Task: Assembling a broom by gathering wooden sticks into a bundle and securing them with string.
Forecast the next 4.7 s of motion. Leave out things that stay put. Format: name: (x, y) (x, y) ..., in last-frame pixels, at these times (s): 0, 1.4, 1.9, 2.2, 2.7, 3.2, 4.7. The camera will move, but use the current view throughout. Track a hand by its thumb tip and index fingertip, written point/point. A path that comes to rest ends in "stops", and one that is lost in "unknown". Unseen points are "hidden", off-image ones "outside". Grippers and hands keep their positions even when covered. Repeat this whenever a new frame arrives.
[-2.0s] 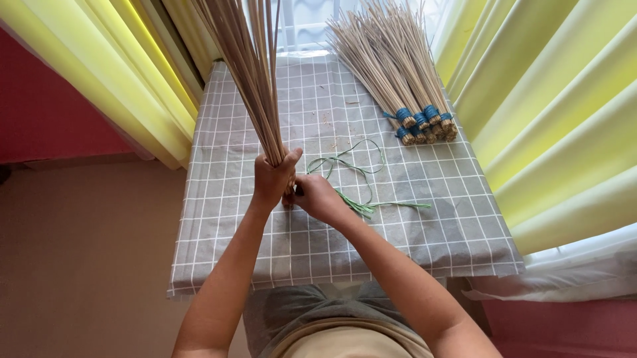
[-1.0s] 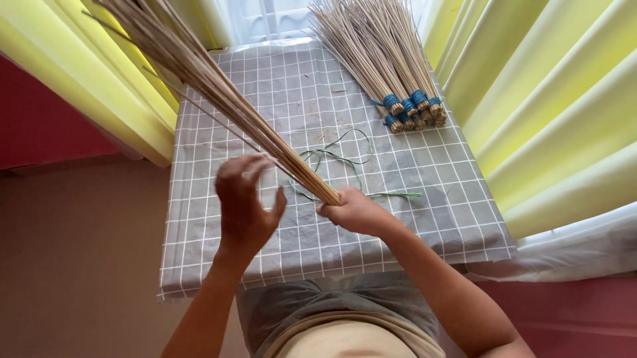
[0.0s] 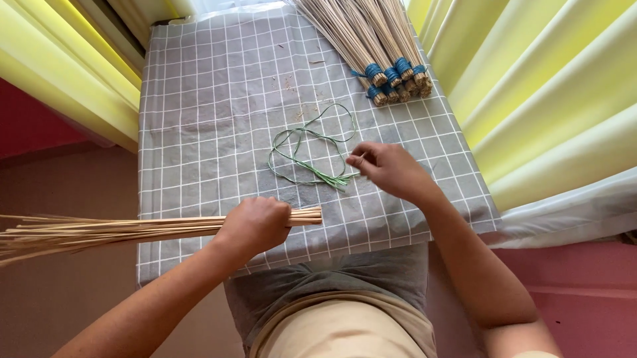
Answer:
bundle of wooden sticks: (149, 230) (156, 232) (148, 230) (128, 233) (133, 233) (142, 231) (138, 214)
green string: (317, 157) (309, 159) (309, 157) (306, 168) (335, 144) (326, 139) (299, 174)
left hand: (278, 223)/(272, 231) (272, 191)/(269, 197) (291, 193)/(274, 193) (303, 213)/(264, 199) (307, 215)/(271, 211) (315, 227)/(284, 222) (285, 180)/(280, 183)
right hand: (349, 161)/(350, 164) (337, 195)/(330, 188) (329, 151)/(328, 141) (312, 161)/(306, 158) (293, 185)/(289, 193) (294, 178)/(292, 175) (304, 157)/(302, 159)

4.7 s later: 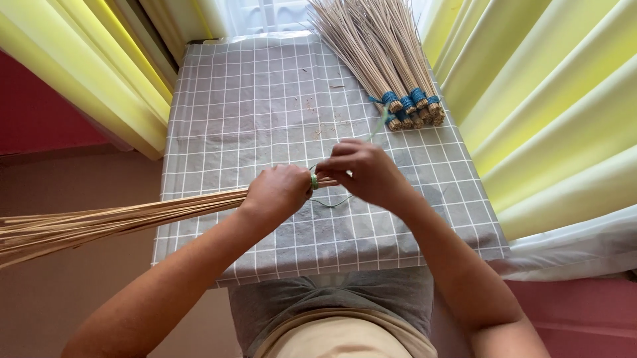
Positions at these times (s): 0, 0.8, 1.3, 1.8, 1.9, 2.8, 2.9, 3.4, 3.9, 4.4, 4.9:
bundle of wooden sticks: (164, 212) (164, 211) (180, 213) (164, 208) (179, 208) (160, 193) (166, 197) (159, 191) (170, 203) (174, 198) (165, 191)
green string: (320, 185) (321, 184) (314, 167) (317, 175) (319, 176) (310, 158) (314, 163) (292, 129) (319, 171) (299, 134) (317, 172)
left hand: (302, 191)/(296, 194) (300, 189)/(296, 192) (307, 172)/(296, 177) (304, 187)/(298, 189) (311, 191)/(301, 192) (297, 169)/(292, 170) (306, 175)/(297, 176) (286, 141)/(278, 141) (310, 187)/(302, 189) (297, 150)/(287, 156) (309, 191)/(299, 187)
right hand: (324, 170)/(322, 172) (323, 171)/(319, 171) (321, 173)/(314, 172) (317, 156)/(317, 155) (317, 162)/(315, 154) (314, 138)/(310, 139) (314, 146)/(312, 139) (312, 152)/(308, 145) (320, 155)/(316, 153) (318, 161)/(315, 162) (320, 155)/(319, 152)

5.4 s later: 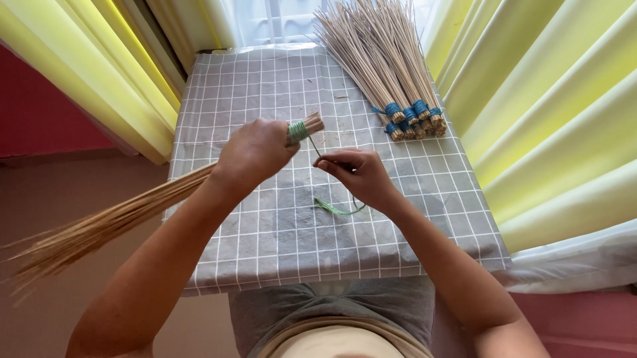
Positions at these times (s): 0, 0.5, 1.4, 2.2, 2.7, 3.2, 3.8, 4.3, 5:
bundle of wooden sticks: (169, 194) (173, 202) (173, 210) (166, 208) (184, 217) (154, 198) (177, 211) (154, 198) (165, 210)
green string: (298, 132) (323, 183) (327, 185) (322, 184) (332, 188) (302, 157) (318, 162) (300, 143) (310, 157)
left hand: (294, 145)/(283, 148) (311, 197)/(305, 196) (312, 196)/(305, 196) (303, 195)/(298, 198) (322, 205)/(313, 206) (286, 167)/(279, 173) (313, 184)/(303, 186) (287, 155)/(277, 160) (298, 174)/(284, 182)
right hand: (319, 162)/(315, 157) (326, 165)/(323, 163) (323, 153)/(321, 149) (330, 160)/(325, 162) (336, 167)/(330, 173) (328, 171)/(324, 165) (337, 175)/(333, 185) (338, 180)/(336, 193) (337, 185)/(330, 192)

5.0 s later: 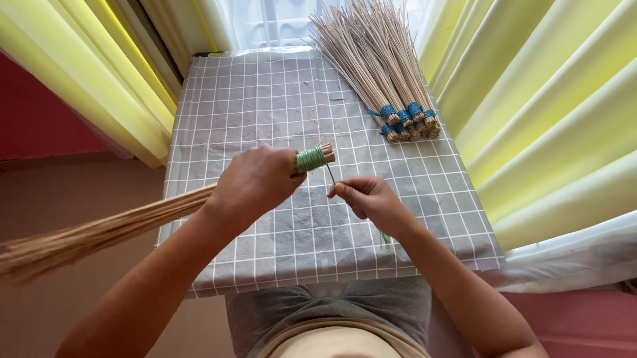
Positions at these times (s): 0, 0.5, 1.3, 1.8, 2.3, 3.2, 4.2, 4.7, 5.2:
bundle of wooden sticks: (167, 210) (181, 231) (178, 233) (174, 236) (179, 250) (183, 251) (190, 239) (207, 235) (235, 218)
green string: (311, 159) (340, 206) (340, 212) (325, 185) (333, 201) (332, 217) (338, 209) (343, 209) (351, 203)
left hand: (299, 175)/(285, 183) (324, 217)/(315, 218) (316, 219)/(309, 226) (311, 202)/(302, 207) (324, 222)/(310, 225) (329, 235)/(316, 237) (353, 248)/(325, 206) (337, 207)/(339, 206) (349, 199)/(348, 198)
right hand: (337, 186)/(331, 193) (341, 162)/(338, 159) (345, 180)/(345, 177) (342, 214)/(337, 209) (345, 208)/(342, 215) (340, 218)/(339, 203) (342, 199)/(347, 199) (348, 201)/(352, 200) (350, 199)/(354, 199)

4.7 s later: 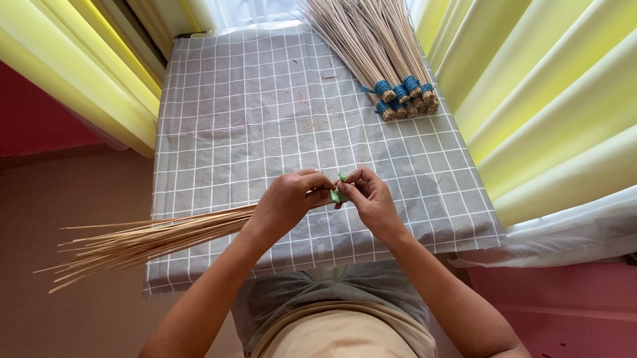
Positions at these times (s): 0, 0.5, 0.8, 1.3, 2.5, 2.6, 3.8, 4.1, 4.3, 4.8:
bundle of wooden sticks: (194, 229) (223, 209) (226, 209) (226, 211) (224, 213) stops
green string: (335, 194) (343, 187) (343, 185) (351, 187) (347, 184) (343, 181) (343, 188) stops
left hand: (329, 192)/(331, 191) (341, 182)/(340, 182) (340, 182)/(339, 179) (347, 193)/(346, 192) (347, 189)/(347, 184) (347, 189)/(347, 184) (344, 184)/(337, 181) stops
right hand: (340, 185)/(345, 184) (343, 182)/(347, 182) (345, 180)/(350, 179) (347, 181)/(345, 179) (362, 190)/(350, 179) (361, 188)/(353, 183) (357, 195)/(347, 190) (355, 193)/(347, 193) (350, 182)/(345, 183) (350, 175)/(351, 174)

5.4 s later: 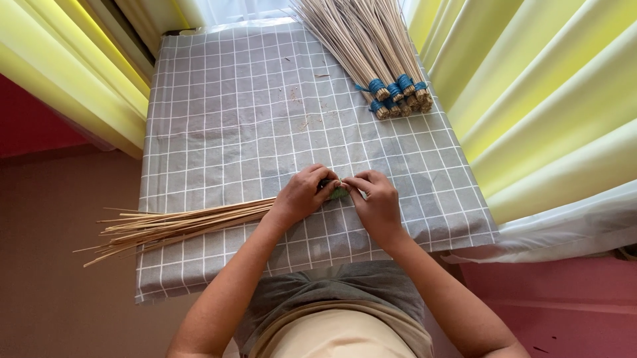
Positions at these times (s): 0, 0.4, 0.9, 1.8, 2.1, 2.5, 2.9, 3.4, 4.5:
bundle of wooden sticks: (214, 220) (213, 220) (212, 220) (212, 220) (214, 219) (215, 218) (216, 216) (294, 129) (369, 91)
green string: (339, 190) (336, 192) (337, 191) (335, 192) (338, 190) (340, 193) (378, 240) (395, 230) (467, 203)
left hand: (337, 183)/(334, 181) (336, 182)/(333, 182) (337, 181)/(333, 182) (337, 180)/(330, 185) (333, 180)/(326, 184) (327, 183)/(332, 181) (365, 223)/(370, 224) (318, 187)/(316, 190) (126, 108)/(109, 92)
right hand: (344, 184)/(345, 182) (340, 186)/(340, 184) (342, 187)/(341, 185) (342, 195)/(343, 195) (345, 208)/(347, 206) (353, 203)/(356, 204) (354, 169)/(335, 196) (353, 187)/(340, 179) (412, 162)/(411, 155)

